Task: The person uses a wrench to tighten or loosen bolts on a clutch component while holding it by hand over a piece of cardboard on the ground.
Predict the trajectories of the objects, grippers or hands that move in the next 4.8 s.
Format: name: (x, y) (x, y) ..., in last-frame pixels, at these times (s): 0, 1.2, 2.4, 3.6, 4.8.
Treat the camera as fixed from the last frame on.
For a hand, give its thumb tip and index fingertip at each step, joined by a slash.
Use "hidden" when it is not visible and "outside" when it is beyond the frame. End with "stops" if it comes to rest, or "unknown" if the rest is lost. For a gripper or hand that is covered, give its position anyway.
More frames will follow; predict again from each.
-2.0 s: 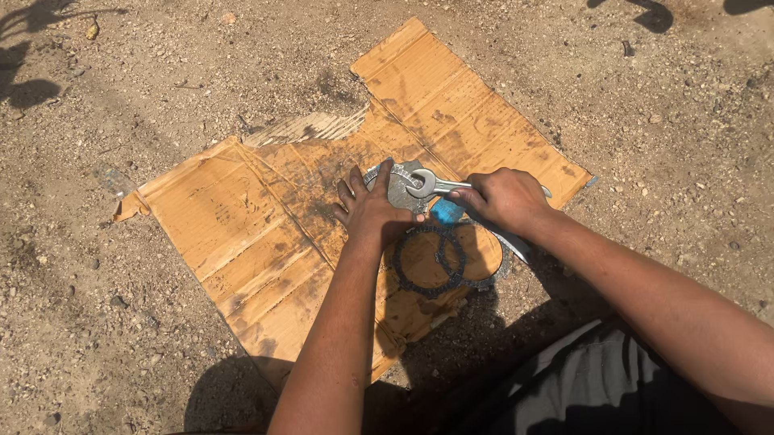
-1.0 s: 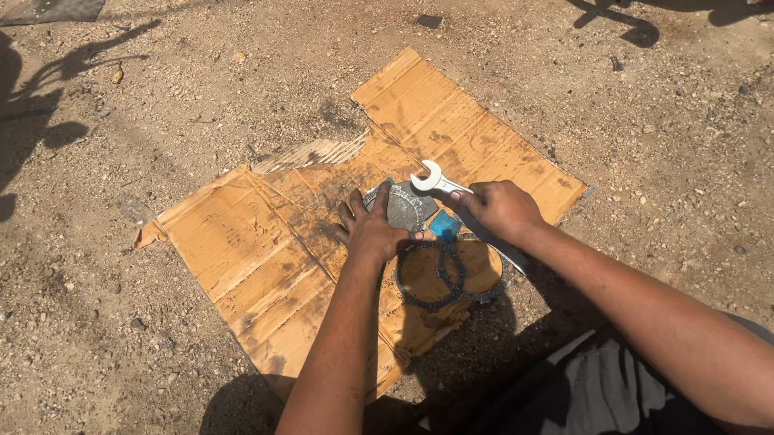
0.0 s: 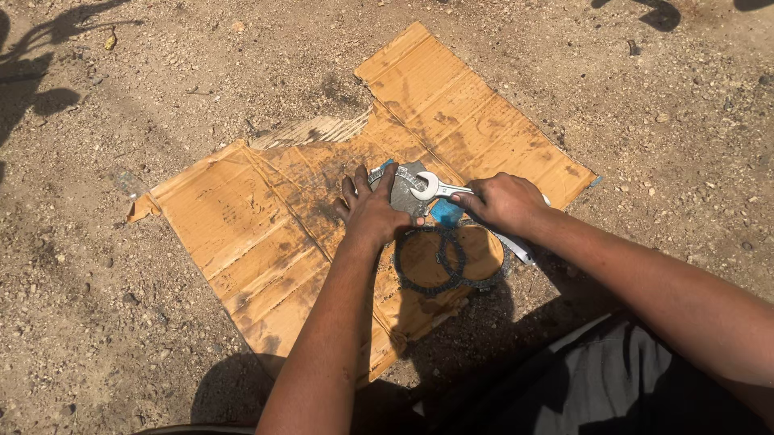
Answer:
silver open-end wrench: (470, 192) (486, 190) (530, 205) (478, 168) (462, 184)
clutch friction plate ring with worn silvery face: (395, 197) (391, 203) (404, 231) (398, 203) (389, 193)
left hand: (425, 232)/(392, 167) (427, 228)/(385, 171) (432, 259)/(391, 196) (434, 229)/(383, 171) (427, 217)/(374, 159)
right hand: (454, 189)/(476, 197) (475, 195)/(493, 192) (531, 213)/(541, 207) (455, 172)/(488, 191) (443, 182)/(464, 191)

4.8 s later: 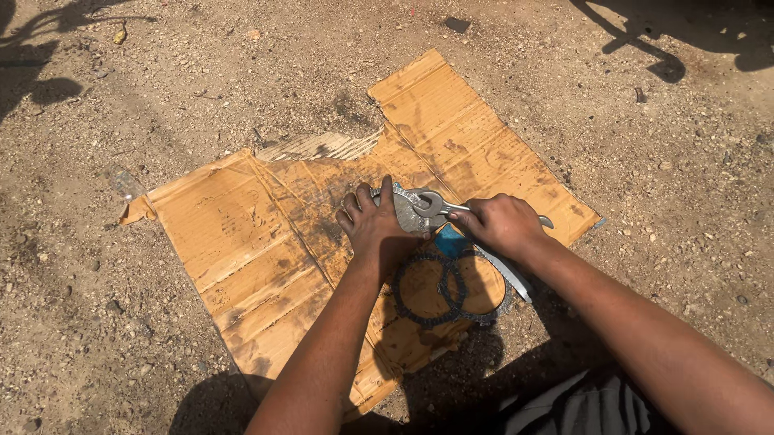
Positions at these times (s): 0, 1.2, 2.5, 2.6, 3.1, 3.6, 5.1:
silver open-end wrench: (473, 211) (471, 199) (476, 176) (482, 160) (483, 238) (403, 231) (357, 232)
clutch friction plate ring with worn silvery face: (399, 215) (402, 211) (401, 206) (398, 211) (399, 257) (399, 257) (418, 207)
left hand: (435, 242)/(385, 178) (436, 241)/(385, 179) (439, 237)/(388, 176) (437, 240)/(388, 175) (490, 308)/(449, 239) (406, 255)/(391, 233) (358, 227)/(366, 236)
right hand: (454, 208)/(474, 218) (452, 198)/(472, 211) (458, 182)/(478, 194) (474, 157)/(487, 178) (478, 233)/(480, 238) (438, 223)/(438, 236) (413, 240)/(422, 226)

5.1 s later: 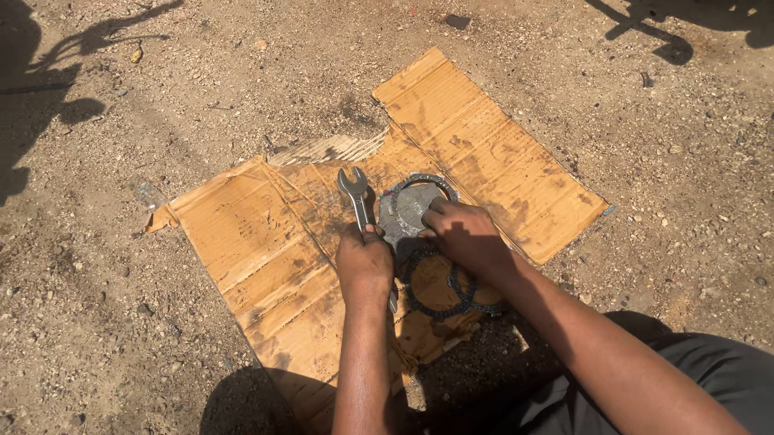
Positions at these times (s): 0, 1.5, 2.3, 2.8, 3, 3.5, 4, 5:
clutch friction plate ring with worn silvery face: (424, 204) (433, 206) (420, 210) (428, 202) (477, 227) (435, 217) (411, 215) (421, 207)
left hand: (366, 225)/(374, 234) (375, 215)/(377, 233) (365, 227)/(369, 242) (367, 215)/(367, 229) (366, 217)/(367, 231) (366, 221)/(365, 236) (358, 222)/(358, 234) (354, 219)/(353, 230)
right hand: (420, 236)/(429, 222) (437, 247)/(418, 228) (451, 235)/(431, 217) (447, 224)/(441, 208) (455, 226)/(441, 214) (419, 259)/(447, 249) (397, 253)/(401, 200) (427, 242)/(418, 231)

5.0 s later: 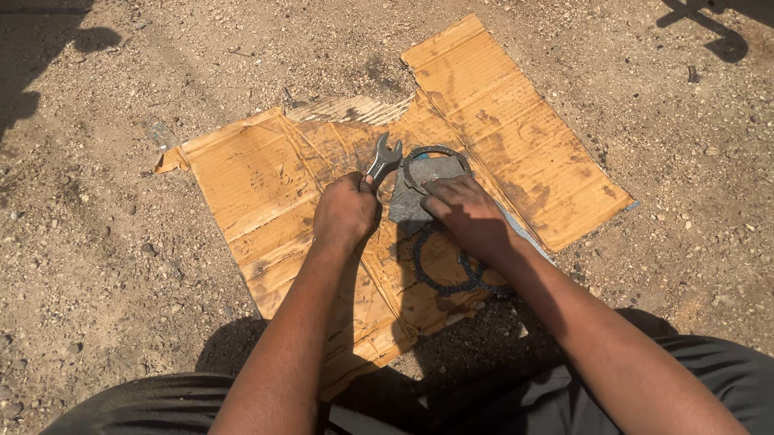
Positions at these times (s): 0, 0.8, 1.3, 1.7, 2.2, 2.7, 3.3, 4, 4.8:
silver open-end wrench: (365, 186) (376, 192) (382, 193) (380, 198) (384, 191) (386, 226) (394, 227) (388, 226) (369, 211)
clutch friction plate ring with worn silvery face: (435, 173) (448, 172) (447, 177) (451, 177) (433, 181) (432, 188) (432, 192) (428, 182) (436, 178)
left hand: (368, 178)/(366, 190) (383, 198)/(379, 207) (385, 193)/(379, 199) (384, 189)/(383, 203) (387, 184)/(385, 197) (392, 214)/(387, 230) (391, 217)/(387, 224) (392, 237)/(388, 235) (372, 201)/(374, 215)
right hand: (439, 209)/(431, 198) (440, 214)/(444, 208) (443, 211)/(444, 197) (448, 192)/(469, 155) (426, 221)/(448, 147) (429, 222)/(453, 147) (430, 222)/(451, 149) (428, 223)/(449, 150) (419, 208)/(468, 147)

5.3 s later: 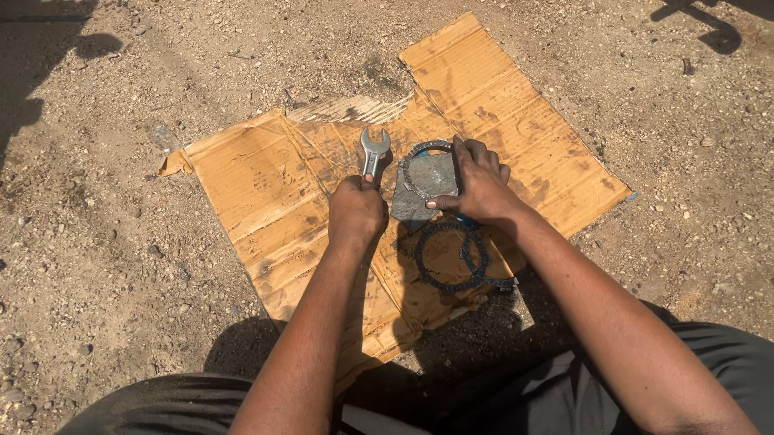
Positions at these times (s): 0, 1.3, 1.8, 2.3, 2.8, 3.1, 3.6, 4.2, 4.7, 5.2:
silver open-end wrench: (366, 185) (385, 215) (363, 212) (357, 195) (359, 204) (362, 204) (387, 210) (388, 189) (388, 222) (376, 196)
clutch friction plate ring with worn silvery face: (434, 172) (431, 180) (429, 180) (424, 174) (431, 183) (427, 185) (435, 183) (438, 176) (438, 183) (438, 183)
left hand: (367, 177)/(375, 197) (387, 209)/(381, 219) (371, 204)/(360, 212) (369, 194)/(363, 196) (369, 211)/(365, 213) (375, 208)/(363, 218) (386, 210)/(380, 225) (389, 208)/(389, 218) (389, 204)/(383, 223) (376, 202)/(376, 211)
right hand: (432, 210)/(458, 141) (433, 215)/(444, 147) (432, 213)/(443, 150) (433, 215)/(437, 149) (446, 217)/(434, 155) (429, 223)/(432, 153) (437, 220)/(439, 149) (440, 219)/(441, 151) (444, 219)/(440, 149) (445, 223)/(436, 153)

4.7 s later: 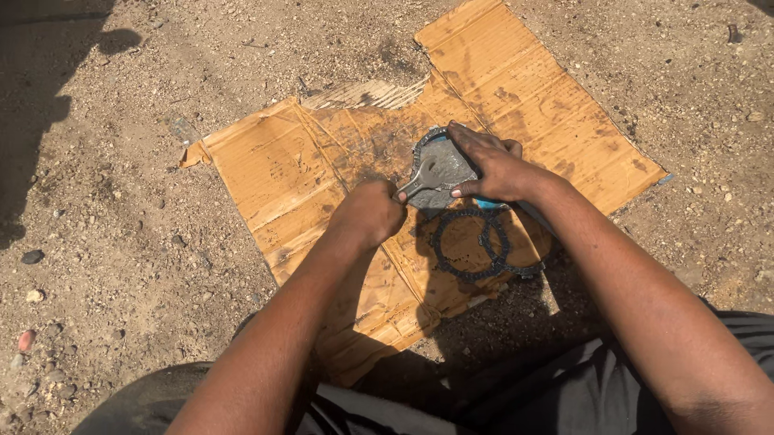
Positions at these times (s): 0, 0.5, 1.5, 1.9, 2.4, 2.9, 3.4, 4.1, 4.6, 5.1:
silver open-end wrench: (393, 199) (382, 174) (389, 190) (373, 174) (372, 167) (351, 185) (390, 176) (376, 170) (379, 180) (376, 173)
clutch friction plate ring with worn silvery face: (446, 161) (446, 160) (440, 168) (438, 165) (436, 164) (435, 163) (430, 156) (430, 161) stops
left hand: (394, 181)/(389, 201) (382, 180)/(383, 189) (393, 184)/(388, 198) (381, 180)/(379, 188) (378, 181)/(378, 194) (355, 179)/(355, 190) (393, 177)/(393, 194) (377, 170)/(372, 193) (385, 173)/(379, 187) (376, 169)/(373, 186)
right hand: (452, 197)/(448, 126) (454, 201)/(444, 129) (437, 199)/(444, 126) (444, 196)/(428, 129) (438, 202)/(431, 133) (435, 198)/(430, 128) (434, 191)/(432, 120) (433, 196)/(431, 127) stops

